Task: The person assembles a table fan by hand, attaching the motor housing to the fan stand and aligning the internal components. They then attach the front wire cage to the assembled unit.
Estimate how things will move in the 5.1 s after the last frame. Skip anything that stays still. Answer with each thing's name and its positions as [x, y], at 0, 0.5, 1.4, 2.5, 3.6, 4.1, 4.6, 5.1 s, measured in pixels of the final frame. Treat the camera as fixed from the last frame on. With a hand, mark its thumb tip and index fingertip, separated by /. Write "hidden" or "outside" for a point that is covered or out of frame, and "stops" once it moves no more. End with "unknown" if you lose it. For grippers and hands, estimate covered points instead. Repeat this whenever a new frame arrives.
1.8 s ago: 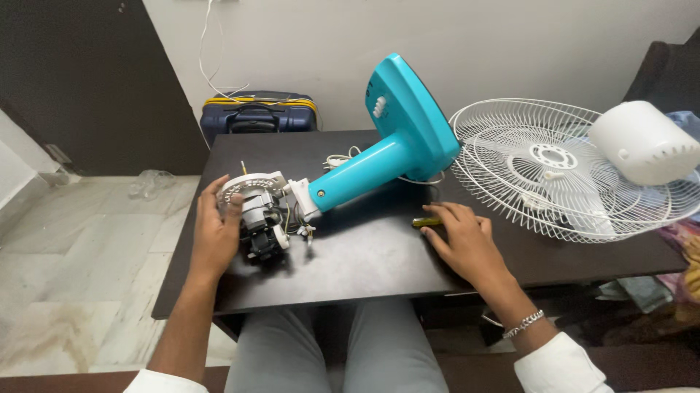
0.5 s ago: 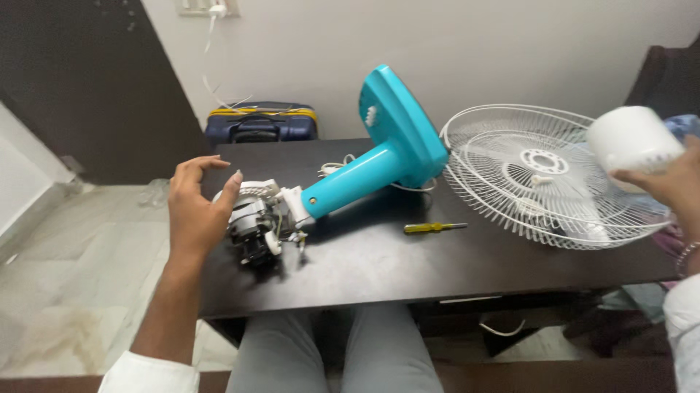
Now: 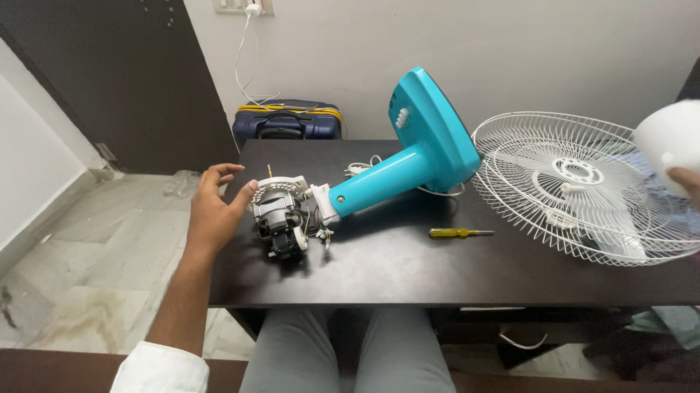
teal fan stand with motor: [392, 175] [392, 175] [378, 169] [382, 165] [386, 173] [389, 175] stops
white plastic motor housing: [674, 144] [502, 159] [370, 256] [321, 248] [308, 238] stops
left hand: [253, 185]/[240, 170] [262, 194]/[242, 178] [263, 182]/[280, 193] [272, 181]/[289, 197] [276, 192]/[293, 201] [279, 202]/[290, 202] [274, 190]/[291, 201] [286, 195]/[296, 211]
right hand: [636, 172]/[654, 165] [484, 231]/[562, 169] [382, 311]/[417, 241] [317, 315]/[363, 241] [315, 300]/[336, 237] [312, 301]/[323, 244] [319, 307]/[323, 249] [317, 303]/[323, 250]

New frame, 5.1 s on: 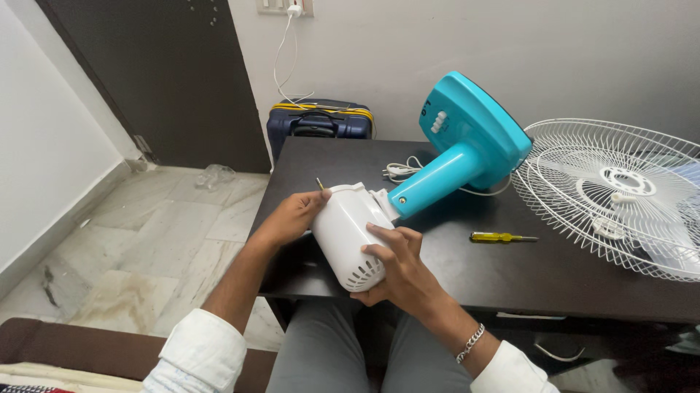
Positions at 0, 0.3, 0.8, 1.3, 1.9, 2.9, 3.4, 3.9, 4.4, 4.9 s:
teal fan stand with motor: [437, 179] [438, 179] [438, 177] [430, 167] [433, 156] [412, 136] [417, 144] [421, 136] stops
white plastic motor housing: [351, 237] [352, 238] [355, 236] [352, 226] [349, 201] [323, 185] [324, 190] [317, 188] stops
left hand: [328, 193]/[334, 208] [320, 222]/[333, 209] [320, 216]/[333, 210] [306, 204]/[330, 211] [332, 240]/[325, 184] [343, 223]/[301, 182] [343, 226]/[299, 187] [339, 226]/[298, 184] [340, 223]/[299, 183] [336, 225]/[294, 188]
right hand: [355, 300]/[366, 248] [352, 301]/[366, 256] [357, 297]/[363, 255] [368, 282]/[354, 249] [362, 242]/[349, 194] [363, 196]/[361, 155] [377, 199]/[389, 182] [353, 201]/[354, 166] [353, 195]/[358, 177] [358, 202]/[354, 164]

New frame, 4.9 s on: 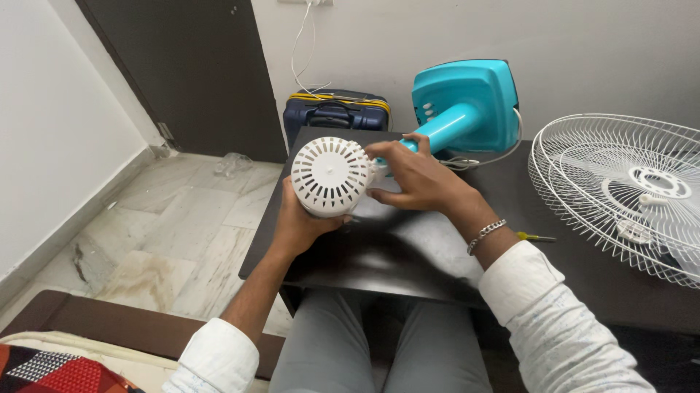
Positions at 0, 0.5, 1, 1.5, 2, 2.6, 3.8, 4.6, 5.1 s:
teal fan stand with motor: [435, 131] [438, 144] [422, 149] [391, 150] [343, 144] [348, 148] [316, 161] [304, 183] [275, 151]
white plastic motor housing: [330, 178] [335, 186] [342, 200] [335, 216] [366, 223] [424, 221] [457, 206] [450, 208] [443, 161]
left hand: [348, 217]/[308, 177] [348, 221]/[309, 175] [343, 229]/[304, 170] [331, 235]/[291, 191] [348, 260]/[334, 221] [384, 254]/[389, 212] [390, 187]/[386, 169] [413, 216]/[400, 172] [399, 177]/[376, 143]
right hand: [372, 194]/[369, 155] [351, 249]/[336, 178] [364, 258]/[359, 202] [430, 171]/[423, 168] [379, 244]/[403, 193] [448, 221]/[459, 184] [481, 218]/[494, 182] [435, 225]/[505, 162] [426, 188]/[509, 116]

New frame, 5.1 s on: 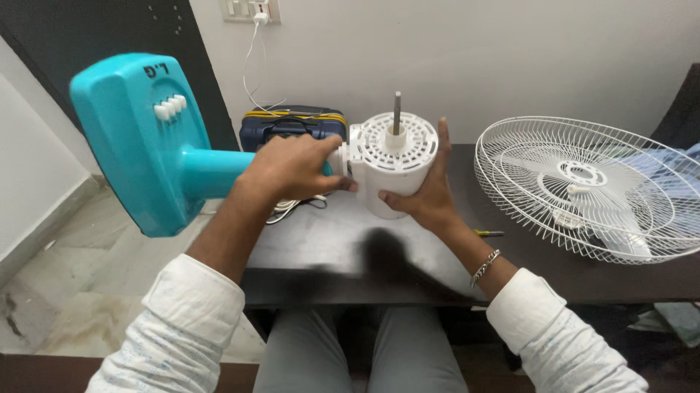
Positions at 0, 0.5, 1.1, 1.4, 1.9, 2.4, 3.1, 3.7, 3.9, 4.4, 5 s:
teal fan stand with motor: [226, 175] [244, 202] [240, 193] [241, 189] [238, 189] [235, 197] [236, 197] [234, 206] [242, 194] [267, 191] [267, 185]
white plastic motor housing: [394, 169] [388, 193] [389, 195] [390, 196] [386, 197] [383, 199] [381, 198] [376, 201] [384, 203] [407, 200] [409, 198]
left hand: [353, 189]/[329, 157] [357, 212]/[332, 183] [361, 210]/[332, 182] [359, 205]/[330, 181] [356, 205]/[329, 181] [355, 210]/[327, 184] [356, 212]/[327, 178] [341, 234]/[345, 165] [349, 229]/[352, 162] [379, 226]/[383, 139] [401, 197]/[388, 156]
right hand: [381, 195]/[447, 123] [381, 217]/[409, 166] [394, 201]/[428, 145] [393, 207]/[417, 155] [408, 198]/[408, 153] [405, 199]/[417, 147] [396, 209]/[407, 167] [373, 241]/[406, 174] [375, 237]/[413, 180] [399, 233]/[436, 176] [401, 230]/[440, 176]

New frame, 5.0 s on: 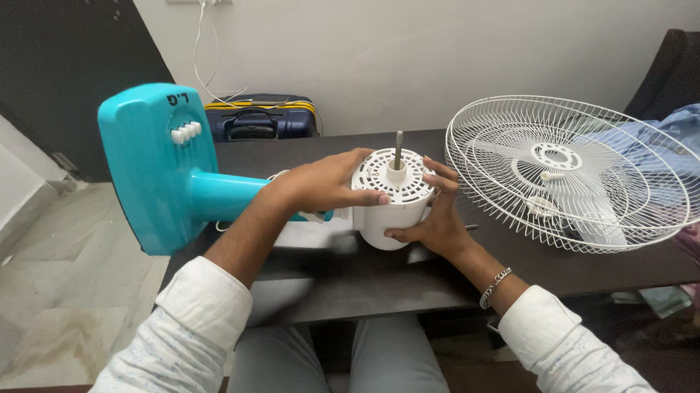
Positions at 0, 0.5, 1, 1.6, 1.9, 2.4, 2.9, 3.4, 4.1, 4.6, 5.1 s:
left hand: [383, 203]/[367, 155] [413, 210]/[407, 157] [423, 197]/[406, 167] [417, 205]/[415, 153] [390, 206]/[388, 134] [398, 221]/[404, 197] [399, 215]/[409, 200] [403, 214]/[412, 198] [404, 211]/[408, 197] [406, 210]/[411, 198] [408, 207]/[410, 191]
right hand: [386, 235]/[425, 177] [382, 239]/[432, 174] [384, 239]/[427, 179] [382, 240]/[423, 179] [378, 239]/[422, 187] [383, 235]/[417, 182] [384, 229]/[418, 188] [387, 230]/[419, 187] [385, 224]/[417, 180] stops

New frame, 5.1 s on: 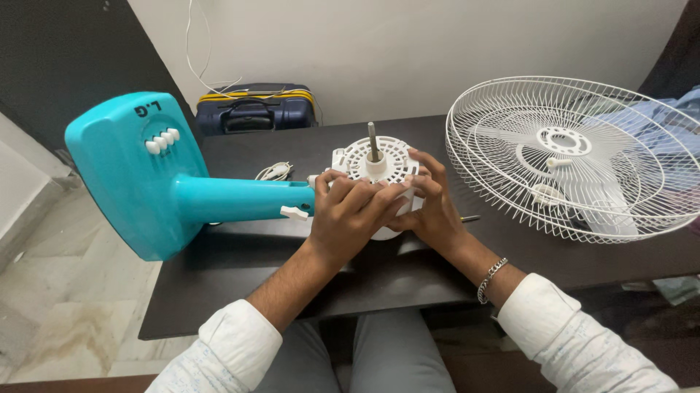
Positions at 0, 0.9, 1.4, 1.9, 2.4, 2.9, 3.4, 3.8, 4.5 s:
left hand: [402, 201]/[404, 184] [395, 211]/[382, 189] [336, 204]/[328, 174] [341, 206]/[332, 181] [343, 204]/[336, 183] [326, 176]/[319, 157] [344, 173]/[333, 153] [343, 192]/[335, 160] [347, 202]/[347, 154]
right hand: [378, 219]/[408, 176] [379, 224]/[416, 173] [379, 226]/[412, 174] [380, 227]/[410, 173] [380, 223]/[410, 173] [379, 227]/[411, 185] [380, 226]/[412, 182] [385, 224]/[417, 177] [377, 228]/[438, 149]

